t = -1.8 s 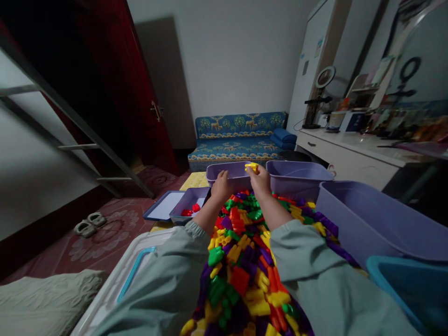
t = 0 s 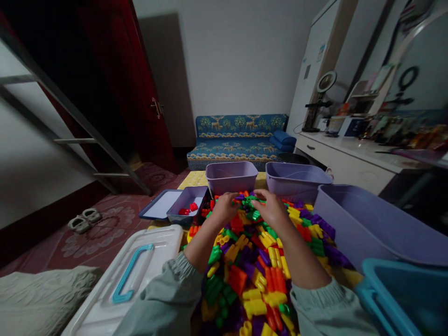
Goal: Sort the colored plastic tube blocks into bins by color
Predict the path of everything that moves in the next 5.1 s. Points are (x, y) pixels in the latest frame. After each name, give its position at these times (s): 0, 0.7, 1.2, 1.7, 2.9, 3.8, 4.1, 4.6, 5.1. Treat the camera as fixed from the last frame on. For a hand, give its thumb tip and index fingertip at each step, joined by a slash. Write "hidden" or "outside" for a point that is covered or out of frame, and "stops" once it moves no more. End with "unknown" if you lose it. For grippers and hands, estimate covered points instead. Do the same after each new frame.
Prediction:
green tube blocks: hidden (262, 223) (249, 215) (252, 223) hidden hidden hidden hidden hidden
bunch of yellow tube blocks: hidden hidden hidden hidden hidden (262, 237) (263, 231) (255, 227) (289, 214)
left hand: (238, 205)/(241, 194) (252, 213)/(261, 202) (245, 211)/(244, 206) (250, 221)/(248, 216) (247, 222)/(246, 219) (246, 240)/(254, 232) (243, 227)/(250, 224) (242, 222)/(244, 223) (247, 228)/(246, 224)
right hand: (251, 202)/(251, 193) (265, 229)/(261, 225) (256, 217)/(255, 211) (245, 226)/(247, 218) unknown

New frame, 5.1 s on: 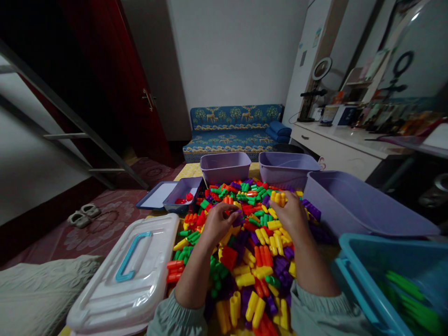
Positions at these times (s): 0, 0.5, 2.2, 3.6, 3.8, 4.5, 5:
purple plastic bin: (288, 169) (288, 169) (279, 166) stops
large purple plastic bin: (359, 207) (359, 207) (359, 207) (359, 207) (359, 207) (359, 207) (363, 180)
bunch of yellow tube blocks: (278, 199) (279, 205) (291, 158) (294, 176) (291, 175) (290, 175) (331, 171)
purple tube block: (237, 217) (239, 222) (277, 161) (277, 161) (277, 161) hidden hidden
left hand: (238, 213)/(238, 210) (238, 213)/(240, 210) (260, 179)/(269, 175) (260, 186)/(270, 184) (259, 184)/(269, 182) (264, 178)/(269, 175) (263, 178)/(268, 181)
right hand: (271, 202)/(274, 198) (275, 209)/(278, 206) (281, 156)/(287, 157) (291, 184)/(292, 179) (290, 182)/(291, 178) (289, 183)/(289, 177) (320, 171)/(327, 174)

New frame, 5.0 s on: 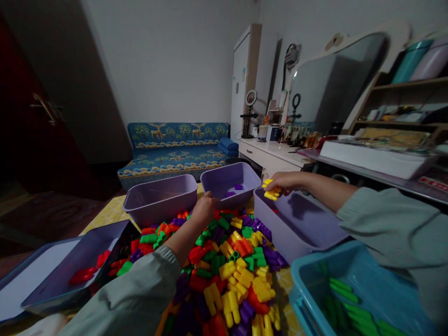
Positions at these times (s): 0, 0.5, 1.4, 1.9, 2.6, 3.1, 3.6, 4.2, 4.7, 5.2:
large purple plastic bin: (300, 222) (331, 217) (321, 218) (313, 220) (299, 224) (290, 227) (277, 226) stops
bunch of yellow tube blocks: (271, 189) (265, 203) (259, 211) (264, 211) (265, 192) (254, 188) (239, 207) stops
left hand: (212, 205)/(219, 206) (215, 204)/(221, 207) (216, 204)/(222, 206) (219, 206)/(223, 209) (213, 201)/(217, 203) (207, 193)/(210, 193) (205, 207)/(215, 205) (168, 216)/(175, 206) (169, 224)/(177, 211) (169, 225)/(176, 211)
right hand: (263, 190)/(269, 192) (257, 202)/(264, 206) (251, 213)/(258, 215) (257, 213)/(265, 216) (257, 195)/(263, 198) (246, 189)/(252, 193) (239, 215)/(236, 205) stops

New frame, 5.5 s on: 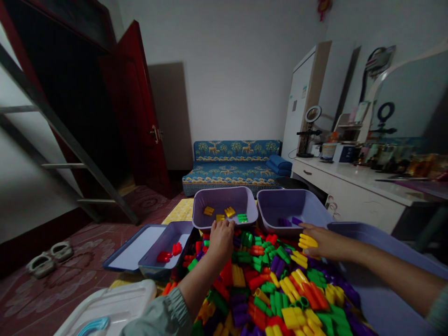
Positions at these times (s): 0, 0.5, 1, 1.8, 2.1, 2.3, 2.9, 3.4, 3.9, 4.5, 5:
bunch of yellow tube blocks: (307, 244) (306, 235) (309, 236) (313, 245) (311, 243) (307, 238) (268, 274) (268, 278) stops
purple tube blocks: (290, 221) (290, 221) (290, 221) (290, 221) (290, 221) hidden hidden hidden hidden (292, 219) (272, 216)
left hand: (229, 235)/(234, 224) (226, 228)/(235, 219) (225, 231)/(236, 221) (224, 224)/(233, 216) (220, 216)/(230, 210) (223, 217)/(233, 207) (280, 286)/(266, 241) (265, 264)/(270, 253) (274, 236)/(282, 218) (273, 235)/(280, 234) (274, 234)/(279, 236)
right hand: (307, 253)/(300, 238) (304, 243)/(298, 233) (306, 243)/(303, 237) (315, 254)/(311, 248) (311, 251)/(307, 245) (305, 244)/(301, 236) (271, 249)/(273, 244) (302, 226)/(296, 225) (287, 217)/(297, 229) (286, 226)/(288, 216) (277, 231)/(273, 225)

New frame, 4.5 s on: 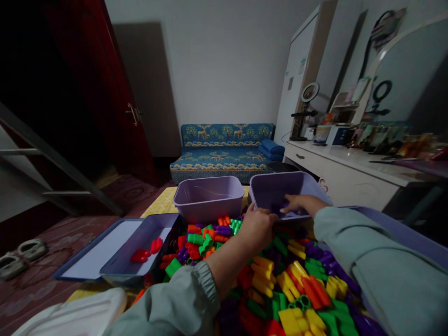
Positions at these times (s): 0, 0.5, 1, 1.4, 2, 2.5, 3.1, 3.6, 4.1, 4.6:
purple tube blocks: (287, 205) (266, 203) (268, 201) (271, 200) (278, 274) (265, 280) (251, 286) hidden hidden hidden
left hand: (268, 226)/(276, 224) (270, 224)/(275, 226) (269, 223)/(275, 225) (268, 217)/(273, 222) (256, 207)/(267, 199) (227, 251)/(235, 238) (229, 305)/(239, 282) (232, 313)/(238, 287) (234, 317)/(243, 299) (234, 313)/(244, 297)
right hand: (281, 213)/(282, 202) (271, 218)/(267, 212) unknown

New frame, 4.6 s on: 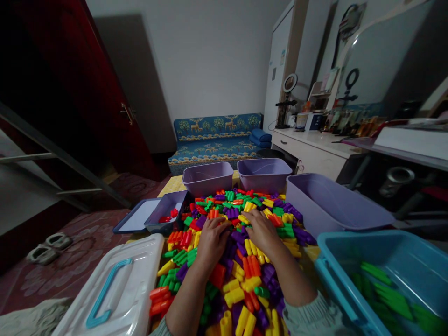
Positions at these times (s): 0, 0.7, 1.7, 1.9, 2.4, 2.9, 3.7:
yellow tube block: (245, 217) (250, 212) (247, 207) (239, 193) (224, 181) (243, 175) (248, 187)
left hand: (228, 230)/(233, 224) (228, 231)/(233, 224) (211, 188)/(218, 182) stops
right hand: (249, 228)/(241, 214) (254, 213)/(254, 214) (250, 207)/(249, 205) (238, 194)/(238, 191) (227, 180)/(225, 179) (244, 173)/(244, 176) (248, 188)/(249, 189)

